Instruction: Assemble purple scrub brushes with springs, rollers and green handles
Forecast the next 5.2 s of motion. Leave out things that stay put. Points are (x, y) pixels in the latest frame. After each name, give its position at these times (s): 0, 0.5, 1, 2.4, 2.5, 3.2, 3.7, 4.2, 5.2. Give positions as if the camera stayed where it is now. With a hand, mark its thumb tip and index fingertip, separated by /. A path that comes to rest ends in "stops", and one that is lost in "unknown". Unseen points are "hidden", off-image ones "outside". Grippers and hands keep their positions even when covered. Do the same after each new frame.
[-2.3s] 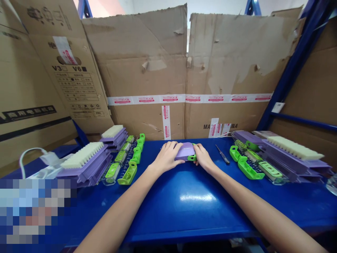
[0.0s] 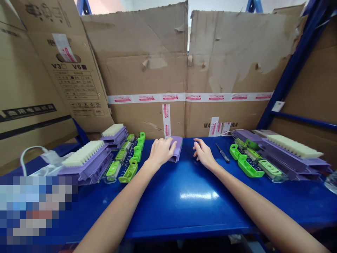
purple scrub brush body: (175, 148) (181, 146) (174, 147) (170, 143) stops
left hand: (176, 143)/(173, 142) (175, 151)/(182, 147) (177, 151)/(176, 147) (174, 154)/(175, 143) stops
right hand: (194, 142)/(193, 140) (195, 141)/(193, 139) (197, 142)/(194, 138) (236, 139)/(234, 137) (237, 139)/(235, 137) (232, 134)/(231, 133) (222, 130)/(220, 127) (236, 133)/(238, 128) (227, 137)/(228, 137)

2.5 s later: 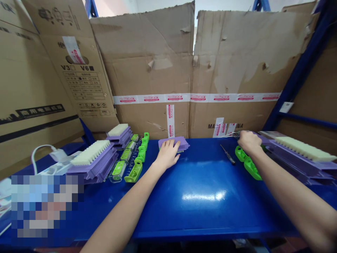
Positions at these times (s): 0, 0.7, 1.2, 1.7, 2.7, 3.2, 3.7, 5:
right hand: (243, 140)/(241, 138) (238, 135)/(237, 134) (227, 131)/(226, 128) (242, 134)/(244, 129) (233, 139)/(234, 138) (232, 145)/(236, 142) (235, 146)/(238, 144) (239, 143)/(235, 136)

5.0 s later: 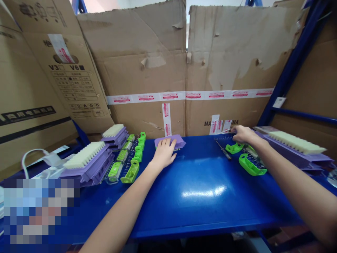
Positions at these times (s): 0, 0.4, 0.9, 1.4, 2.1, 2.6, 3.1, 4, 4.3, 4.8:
metal coil spring: (223, 138) (225, 136) (230, 130) (229, 127) (222, 137) (219, 140) (220, 140) (198, 149) (191, 151) (189, 155)
left hand: (175, 153)/(176, 141) (175, 153)/(175, 141) (175, 153)/(176, 141) (182, 151)/(181, 138) (219, 144)/(220, 132) (216, 145)/(218, 140) (221, 139)/(219, 143) (178, 142)/(178, 137) (188, 158)/(188, 153) (187, 161)/(186, 156)
right hand: (234, 139)/(230, 133) (233, 138)/(228, 132) (236, 129)/(236, 125) (232, 129)/(232, 121) (224, 145)/(219, 133) (222, 145)/(218, 136) (223, 142)/(220, 132) (237, 132)/(238, 130) (240, 138)/(240, 135) (239, 139)/(237, 134)

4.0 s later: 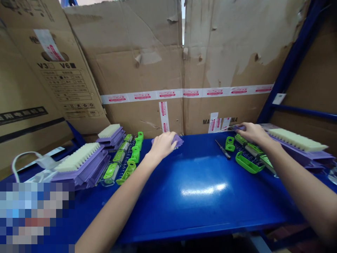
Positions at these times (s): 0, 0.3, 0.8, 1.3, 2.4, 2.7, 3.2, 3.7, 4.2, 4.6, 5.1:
metal coil spring: (196, 148) (189, 151) (187, 155) (188, 154) (182, 153) (181, 148) (184, 146) (185, 143) (188, 135) (202, 131) (202, 138)
flat green plastic clip: hidden hidden hidden (218, 125) (193, 154) (192, 153) (193, 153) (185, 160) (185, 160) (184, 158) (181, 148)
roller in clear case: hidden hidden hidden (224, 128) (203, 145) stops
left hand: (176, 142)/(176, 136) (186, 158)/(187, 152) (185, 161)/(184, 156) (186, 160)/(184, 155) (180, 158)/(179, 154) (180, 153)/(180, 148) (180, 151)/(178, 147) (179, 148)/(177, 146) (185, 153)/(187, 147) (183, 159)/(184, 155) (180, 147)/(183, 147)
right hand: (237, 130)/(238, 128) (239, 136)/(239, 132) (238, 137)/(236, 132) (222, 129)/(219, 120) (194, 152)/(190, 145) (187, 155)/(181, 142) (194, 155)/(192, 148) (188, 152)/(186, 139) (190, 143)/(190, 142) (197, 132)/(193, 138) (187, 144)/(187, 143)

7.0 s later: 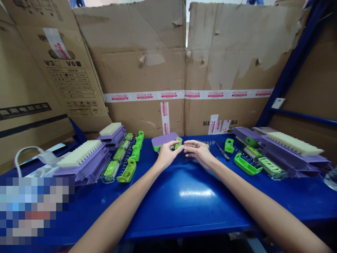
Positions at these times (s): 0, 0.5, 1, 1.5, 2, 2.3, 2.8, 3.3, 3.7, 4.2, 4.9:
metal coil spring: (204, 144) (205, 143) (201, 144) (194, 149) (194, 148) (193, 148) (193, 150) (194, 151) (192, 152) stops
flat green plastic clip: (178, 143) (178, 143) (178, 143) (178, 148) (179, 150) (179, 151) (180, 152) (181, 153) (181, 155) (181, 154) (181, 158)
left hand: (184, 147)/(182, 142) (186, 147)/(182, 140) (184, 149)/(182, 141) (180, 152)/(181, 139) (180, 152)/(181, 143) (181, 151)/(182, 143) (180, 153)/(182, 145) (183, 151)/(184, 144) (183, 155)/(184, 145) (184, 155)/(184, 145) (185, 158)/(186, 150)
right hand: (185, 148)/(185, 143) (186, 148)/(185, 143) (184, 149)/(184, 144) (182, 152)/(181, 149) (182, 152)/(182, 149) (181, 151)/(182, 148) (181, 154)/(179, 149) (183, 154)/(180, 149) (184, 155)/(179, 150) (184, 153)/(183, 151) (182, 156)/(185, 152)

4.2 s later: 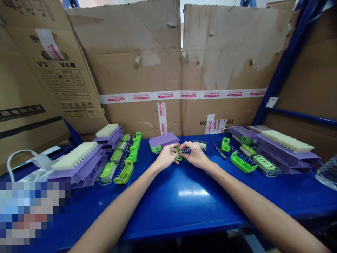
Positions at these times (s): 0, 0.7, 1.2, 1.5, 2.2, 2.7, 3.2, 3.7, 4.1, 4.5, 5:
metal coil spring: (190, 150) (188, 149) (188, 151) (189, 149) (185, 142) (180, 141) (191, 141) (187, 150) (189, 153) (188, 155) (183, 140)
right hand: (181, 153)/(180, 151) (179, 156)/(182, 152) (180, 157)/(181, 154) (180, 157)/(182, 152) (179, 157)/(181, 153) (177, 155)/(175, 144) (180, 151)/(183, 148) (180, 155)/(177, 147) (179, 156)/(179, 151) (179, 157)/(181, 152) (178, 156)/(177, 145)

